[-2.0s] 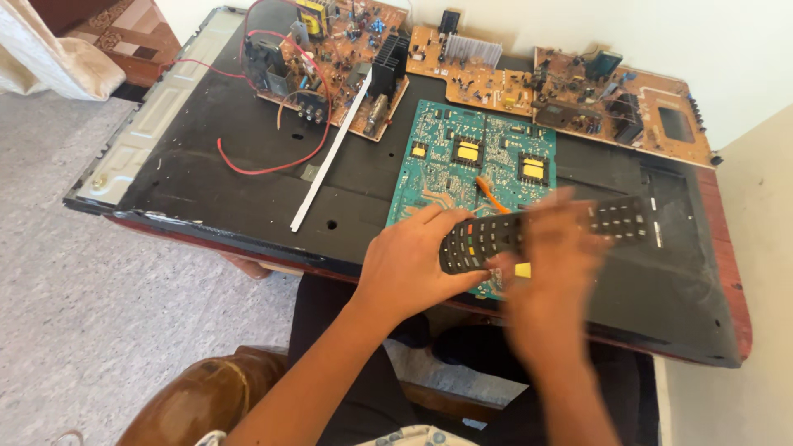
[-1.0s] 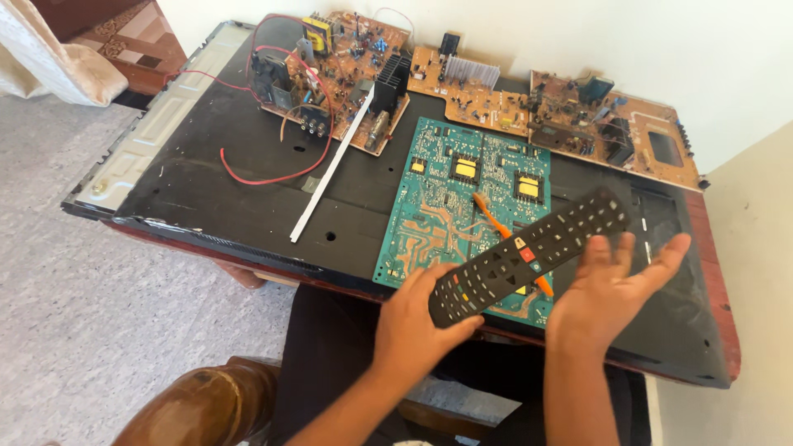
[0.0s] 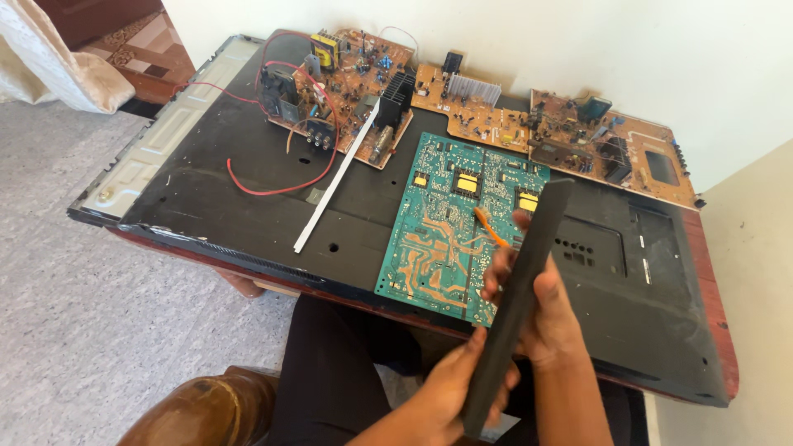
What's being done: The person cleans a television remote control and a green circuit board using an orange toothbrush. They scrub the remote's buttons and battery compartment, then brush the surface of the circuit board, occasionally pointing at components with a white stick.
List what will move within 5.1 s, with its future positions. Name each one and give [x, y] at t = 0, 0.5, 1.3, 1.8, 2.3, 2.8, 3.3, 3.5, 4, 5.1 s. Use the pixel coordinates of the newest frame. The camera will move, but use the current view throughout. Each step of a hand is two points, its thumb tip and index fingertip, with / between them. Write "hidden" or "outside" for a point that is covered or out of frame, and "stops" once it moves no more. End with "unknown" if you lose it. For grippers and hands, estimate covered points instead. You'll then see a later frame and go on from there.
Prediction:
black television remote control: [518, 306] [549, 306] [512, 307] [474, 268] [556, 216] [727, 191] [737, 249] [725, 265] [722, 279] [719, 312]
left hand: [486, 325]/[523, 344] [529, 374]/[539, 354] [502, 340]/[508, 337] [475, 252]/[462, 223] [472, 220]/[466, 192] [417, 233]/[422, 217] [413, 232]/[414, 219] [413, 232]/[413, 221] [414, 230]/[413, 223] [416, 238]/[414, 218]
right hand: [561, 273]/[518, 222] [633, 252]/[541, 211] [535, 254]/[510, 245] [483, 317]/[499, 276] [552, 293]/[602, 227] [706, 214]/[732, 186] [724, 286]/[772, 279] [715, 301]/[760, 292] [711, 310]/[745, 303] [585, 216]/[638, 182]

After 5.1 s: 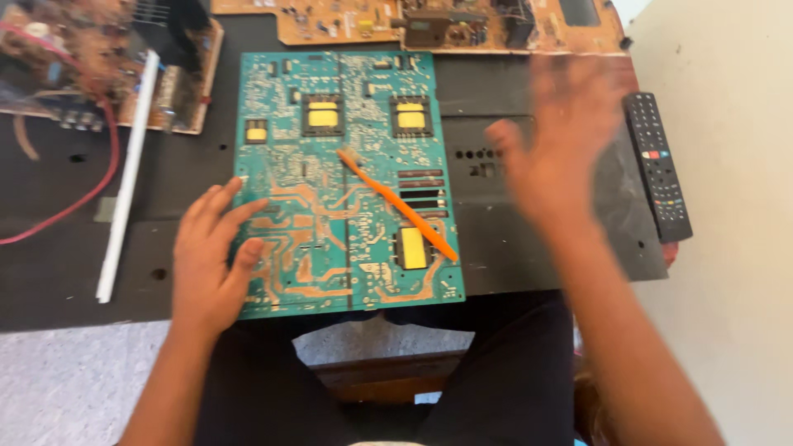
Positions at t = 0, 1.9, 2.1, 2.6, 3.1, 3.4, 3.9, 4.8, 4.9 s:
orange toothbrush: [398, 203] [398, 203] [391, 217] [398, 206] [398, 194] [391, 201] [394, 210] [494, 178] [490, 181]
left hand: [264, 237]/[262, 201] [18, 149]/outside [321, 223]/[307, 171] [340, 240]/[330, 189] [331, 228]/[308, 171] [316, 226]/[307, 189] [198, 214]/[163, 174] [201, 213]/[178, 181] [204, 213]/[183, 181]
right hand: [489, 125]/[547, 56] [383, 297]/[382, 257] [378, 241]/[377, 209] [397, 241]/[391, 219] [422, 224]/[403, 199] [420, 228]/[399, 205] [420, 230]/[399, 206] [499, 201]/[490, 180] [496, 196]/[487, 183]

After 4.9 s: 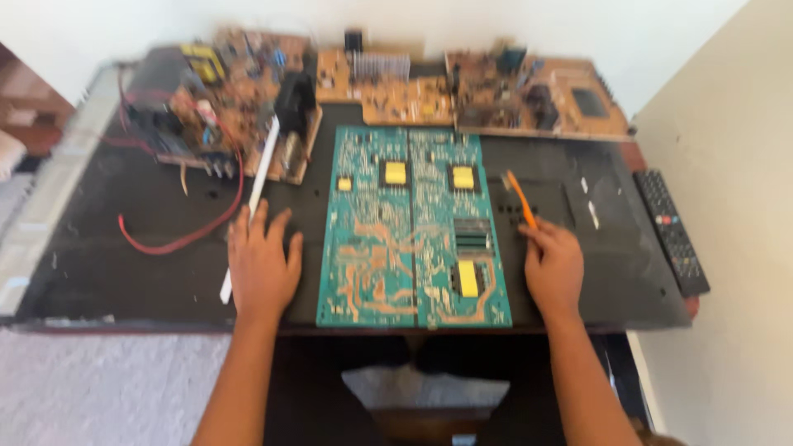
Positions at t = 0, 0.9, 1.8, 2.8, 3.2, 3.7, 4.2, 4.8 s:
orange toothbrush: [530, 219] [551, 245] stops
short wire with white connector ends: hidden hidden hidden hidden [513, 201] [453, 210] [432, 248] [456, 248]
left hand: [299, 236]/[286, 211] [315, 258]/[312, 223] [330, 255]/[317, 237] [319, 245]/[326, 225] [320, 262]/[320, 241] [366, 247]/[333, 238] [367, 274]/[323, 248] [406, 265]/[360, 218]
right hand: [532, 238]/[525, 227] [506, 251]/[504, 238] [496, 253]/[500, 245] [487, 235]/[496, 212] [514, 219]/[518, 197] [453, 230]/[456, 201] [420, 248]/[426, 238] [438, 242]/[446, 237]

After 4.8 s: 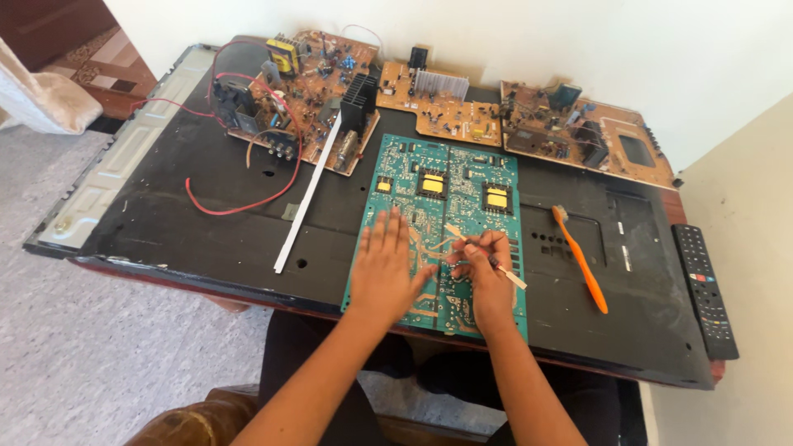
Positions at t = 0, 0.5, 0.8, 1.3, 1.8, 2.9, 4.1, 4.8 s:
orange toothbrush: [580, 258] [580, 258] [580, 258] [580, 258] [578, 258] [429, 287] [431, 241] [410, 268]
short wire with white connector ends: [486, 256] [490, 258] [490, 255] [425, 256] [335, 227] [340, 242] [349, 246] [347, 240]
left hand: [436, 264]/[400, 214] [412, 230]/[377, 186] [421, 249]/[388, 204] [413, 229]/[439, 244] [349, 219]/[366, 205] [347, 228]/[370, 217] [354, 231]/[377, 220] [355, 232]/[374, 215]
right hand: [470, 248]/[478, 244] [477, 246]/[484, 244] [483, 240]/[484, 244] [436, 282]/[450, 248] [584, 282]/[589, 262] [454, 311]/[440, 292] [445, 255]/[438, 240] [428, 285]/[422, 267]

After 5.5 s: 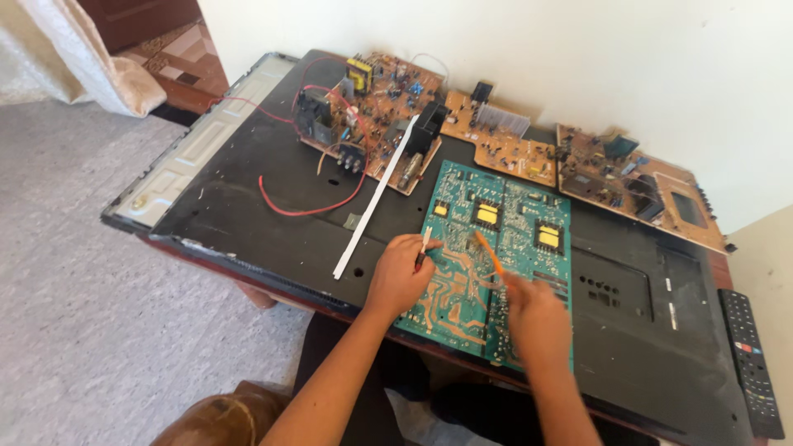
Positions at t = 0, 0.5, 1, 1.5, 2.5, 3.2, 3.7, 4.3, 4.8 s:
orange toothbrush: [502, 275] [537, 293] [537, 305] [453, 323] [506, 322] [453, 343] [456, 351] [503, 341] [505, 350]
right hand: [509, 291]/[506, 272] [541, 304]/[539, 295] [546, 319]/[544, 304] [464, 341]/[458, 318] [517, 349]/[508, 324] [467, 371]/[460, 349] [479, 383]/[469, 352] [514, 371]/[511, 347] [520, 376]/[518, 353]

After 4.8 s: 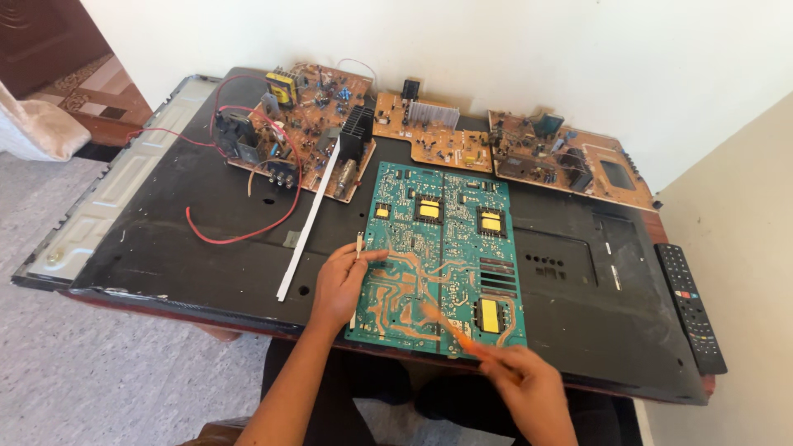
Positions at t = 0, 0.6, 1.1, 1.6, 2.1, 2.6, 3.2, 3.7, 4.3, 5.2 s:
orange toothbrush: [466, 342] [481, 339] [472, 352] [514, 353] [467, 336] [452, 269] [429, 263] [409, 275] [404, 210] [407, 213]
short wire with white connector ends: [357, 269] [357, 268] [357, 270] [358, 269] [358, 270] [357, 266] [354, 262] [354, 268] [354, 262] [361, 249]
right hand: [484, 365]/[479, 342] [494, 361]/[493, 345] [496, 365]/[491, 345] [536, 373]/[533, 355] [486, 359]/[482, 336] [461, 279]/[458, 269] [436, 277]/[428, 264] [421, 289]/[415, 278] [414, 228]/[408, 213] [414, 221]/[408, 212]

